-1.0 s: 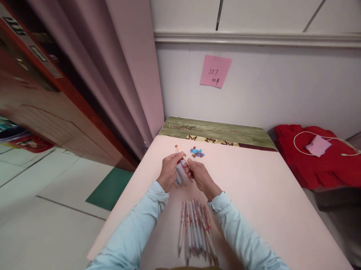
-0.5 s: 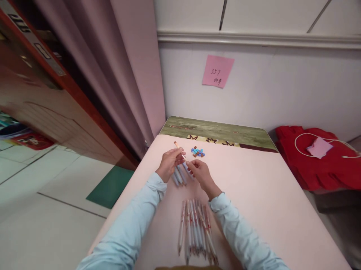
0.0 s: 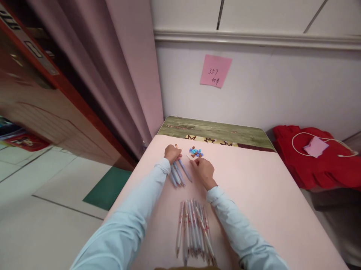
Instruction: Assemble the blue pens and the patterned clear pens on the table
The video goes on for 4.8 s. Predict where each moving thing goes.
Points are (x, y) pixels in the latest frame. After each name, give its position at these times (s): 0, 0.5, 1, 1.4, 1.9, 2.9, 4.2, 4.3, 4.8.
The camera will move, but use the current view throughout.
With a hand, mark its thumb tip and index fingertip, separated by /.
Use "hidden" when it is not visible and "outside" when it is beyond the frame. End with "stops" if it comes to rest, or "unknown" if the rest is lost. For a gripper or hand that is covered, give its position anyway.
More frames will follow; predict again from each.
peach pen with orange end: (178, 149) (183, 147) (187, 152) (191, 156) stops
left hand: (182, 152)/(181, 153) (183, 154)/(183, 154) (188, 151)/(186, 156) (182, 150)/(180, 153) (180, 148)/(179, 149) (185, 162)/(188, 164) (186, 158)/(188, 162) stops
right hand: (192, 161)/(195, 165) (195, 162)/(197, 166) (191, 163)/(191, 166) (201, 171)/(202, 173) (188, 172)/(191, 172) (187, 167)/(186, 176) (189, 164)/(184, 173) (187, 166)/(185, 173) (189, 164)/(187, 172)

